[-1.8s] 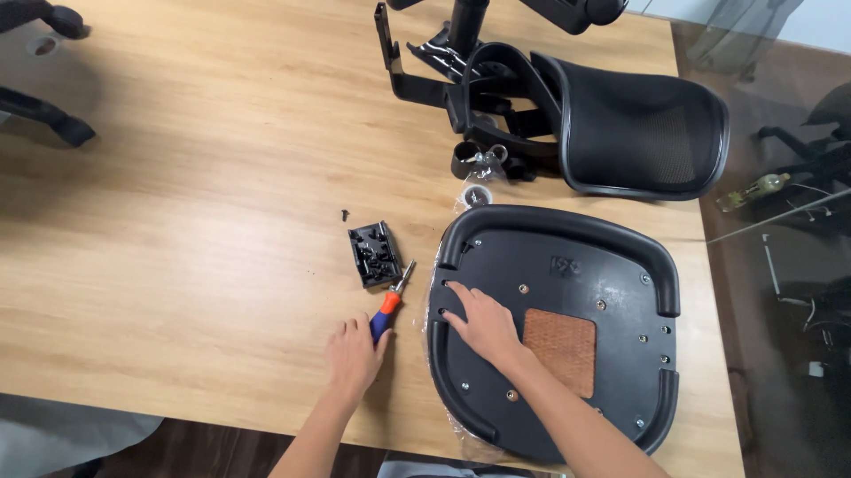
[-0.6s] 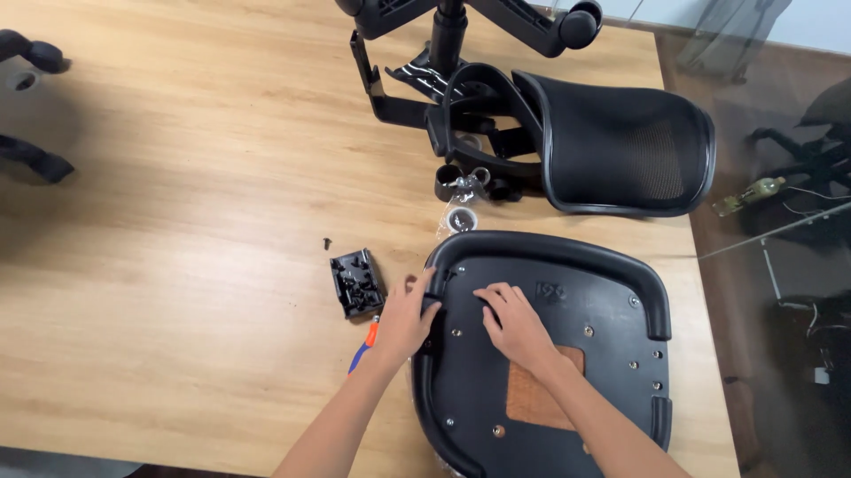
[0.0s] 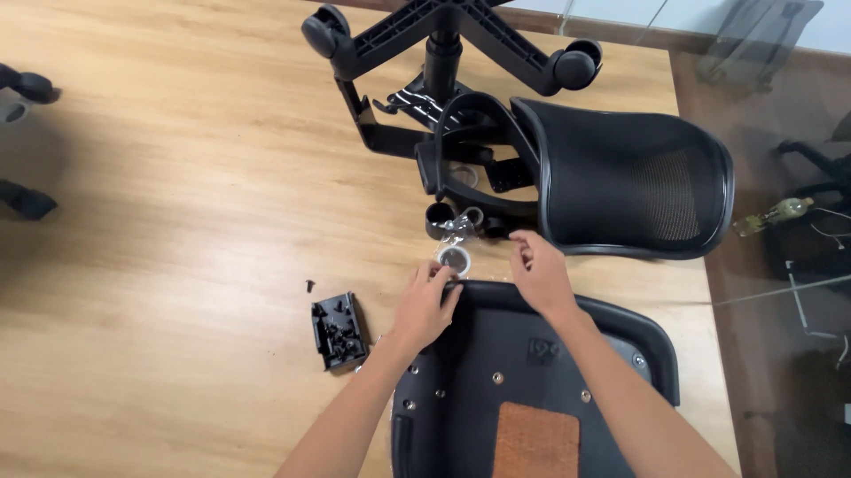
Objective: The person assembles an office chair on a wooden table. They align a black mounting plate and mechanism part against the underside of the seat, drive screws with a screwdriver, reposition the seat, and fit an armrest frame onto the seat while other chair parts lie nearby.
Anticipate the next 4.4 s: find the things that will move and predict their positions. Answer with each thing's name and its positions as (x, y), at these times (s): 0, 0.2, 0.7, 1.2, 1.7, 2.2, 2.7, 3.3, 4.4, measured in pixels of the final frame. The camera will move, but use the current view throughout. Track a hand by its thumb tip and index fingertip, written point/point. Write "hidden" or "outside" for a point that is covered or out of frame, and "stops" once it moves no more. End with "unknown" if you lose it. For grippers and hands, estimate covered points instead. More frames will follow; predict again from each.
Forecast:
black metal mounting bracket: hidden hidden hidden hidden hidden (482, 179) (469, 204) (442, 354) (443, 402)
left hand: (459, 290)/(455, 277) (478, 248)/(480, 234) (477, 202)/(479, 190) (473, 209)/(474, 189) (474, 202)/(472, 190) (479, 192)/(474, 172) (462, 197)/(463, 188) (427, 343)/(432, 331) (419, 389)/(413, 368)
right hand: (514, 249)/(513, 236) (512, 232)/(514, 207) (502, 189)/(499, 182) (486, 202)/(481, 174) (492, 199)/(486, 177) (492, 185)/(481, 155) (461, 220)/(452, 173) (440, 394)/(433, 333) (459, 438)/(450, 406)

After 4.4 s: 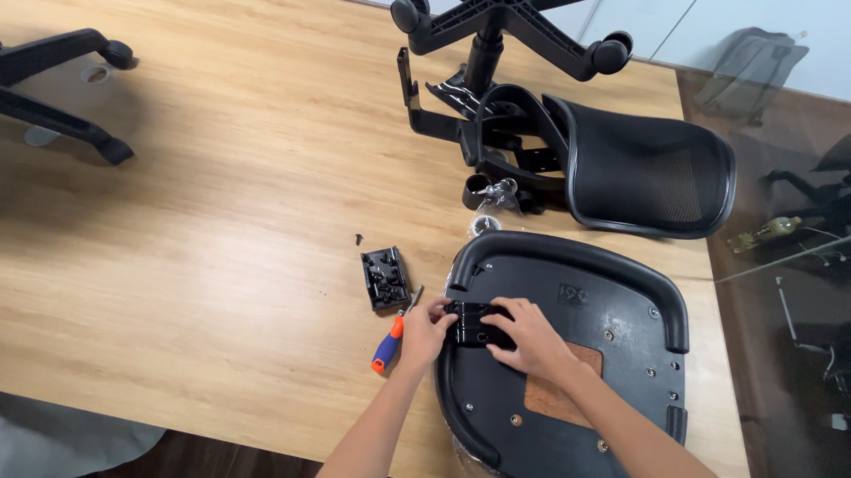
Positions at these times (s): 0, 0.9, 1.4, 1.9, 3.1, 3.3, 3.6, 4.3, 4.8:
black metal mounting bracket: (477, 324) (484, 325) (471, 321) (452, 320) (460, 318) stops
left hand: (454, 317)/(448, 301) (457, 314)/(437, 310) (445, 317)/(442, 316) (424, 319)/(422, 316) (446, 324)/(430, 304) (447, 324)/(429, 305) (447, 324)/(431, 305) (402, 341)/(390, 327) (426, 345)/(434, 318)
right hand: (493, 350)/(487, 321) (495, 351)/(502, 318) (483, 349)/(491, 314) (470, 344)/(476, 301) (479, 345)/(487, 313) stops

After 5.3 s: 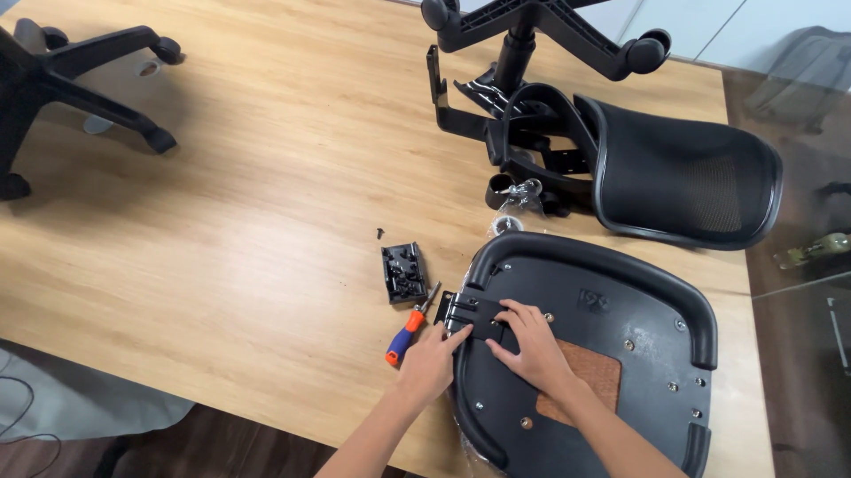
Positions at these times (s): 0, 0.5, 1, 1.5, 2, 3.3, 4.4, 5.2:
left hand: (445, 355)/(471, 327) (440, 316)/(435, 305) (431, 316)/(442, 300) (437, 330)/(442, 291) (450, 324)/(449, 312) (444, 316)/(451, 322) (443, 296)/(460, 301) (462, 327)/(447, 306)

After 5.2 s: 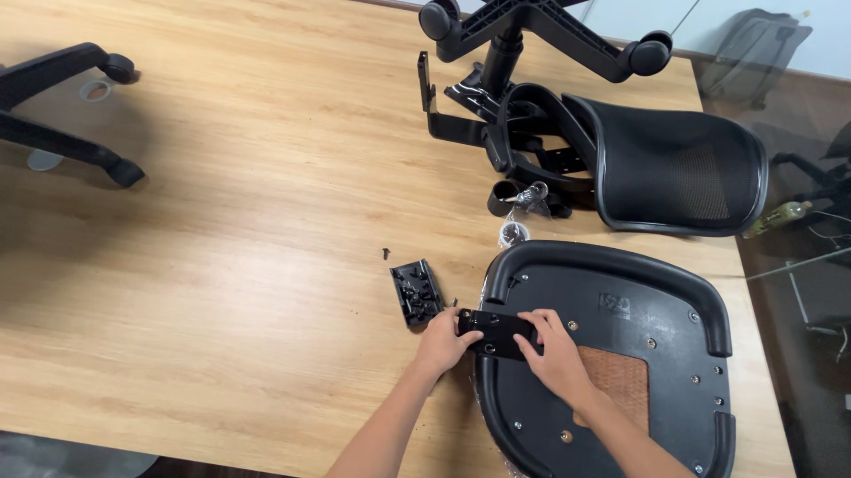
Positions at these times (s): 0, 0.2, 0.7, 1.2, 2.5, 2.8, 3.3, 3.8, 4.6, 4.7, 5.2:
black metal mounting bracket: (496, 333) (499, 334) (494, 334) (487, 330) (476, 331) (469, 331) (489, 329) stops
small black screw: hidden hidden hidden hidden hidden hidden (445, 260) (498, 310) (513, 330) (513, 330) (493, 316)
right hand: (517, 340)/(520, 315) (512, 345)/(516, 319) (505, 347)/(512, 319) (468, 341)/(470, 309) (425, 278)/(422, 265) (417, 277)/(414, 267) (448, 264)/(443, 254) (504, 313)/(497, 304) (522, 331)/(515, 325) (521, 333)/(514, 327) (498, 320)/(496, 312)

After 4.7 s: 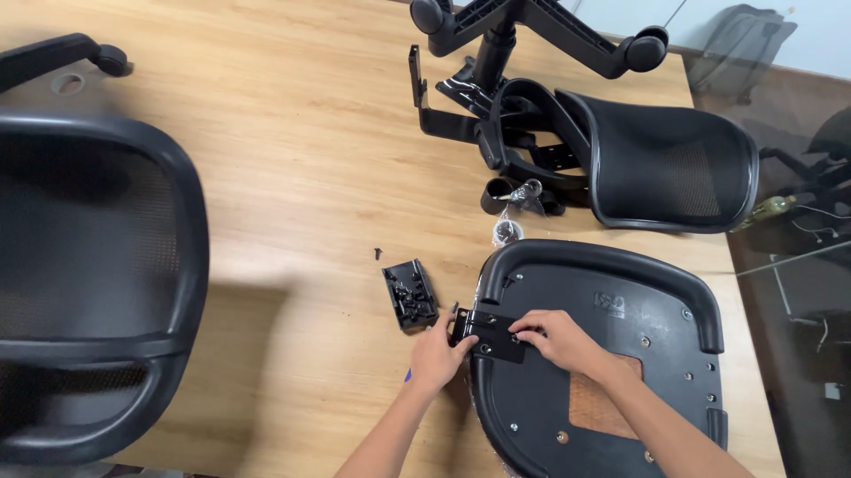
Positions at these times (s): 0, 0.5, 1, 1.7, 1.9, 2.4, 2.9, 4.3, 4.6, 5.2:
orange and blue screwdriver: hidden hidden hidden hidden hidden hidden (432, 338) (454, 313) (454, 313) (460, 307)
small black screw: (512, 332) (492, 317) (486, 317) hidden hidden hidden hidden hidden hidden hidden
left hand: (475, 340)/(454, 319) (477, 342)/(453, 309) (475, 342)/(453, 318) (474, 340)/(451, 317) (475, 340)/(452, 316) (470, 337)/(453, 314) (432, 354)/(418, 344) (454, 325)/(442, 306) (453, 324)/(442, 306) (463, 317)/(448, 295)
right hand: (520, 334)/(513, 328) (497, 321)/(494, 313) stops

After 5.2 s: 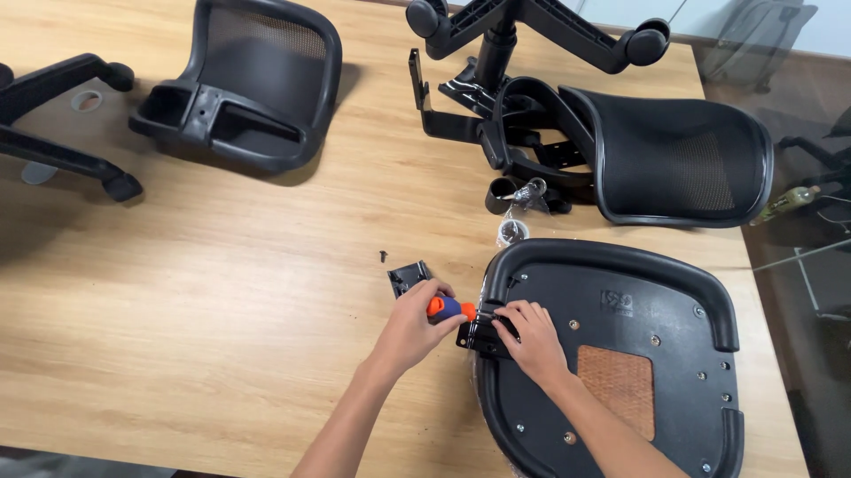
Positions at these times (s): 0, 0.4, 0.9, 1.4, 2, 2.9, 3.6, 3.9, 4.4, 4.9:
orange and blue screwdriver: (461, 309) (470, 310) (495, 289) (507, 286) (506, 284) (505, 281) (498, 294) (505, 289) (504, 282) (492, 290)
left hand: (464, 319)/(449, 298) (471, 321)/(460, 296) (510, 304)/(496, 278) (503, 309)/(511, 283) (505, 301)/(490, 275) (524, 296)/(523, 289) (517, 286)/(491, 265) (508, 296)/(510, 260) (514, 287)/(513, 268) (515, 289)/(482, 279)
right hand: (496, 325)/(498, 313) (496, 326)/(498, 313) (499, 328)/(502, 314) (500, 334)/(506, 311) (507, 359)/(508, 326) (507, 359)/(506, 325) (514, 359)/(510, 337) stops

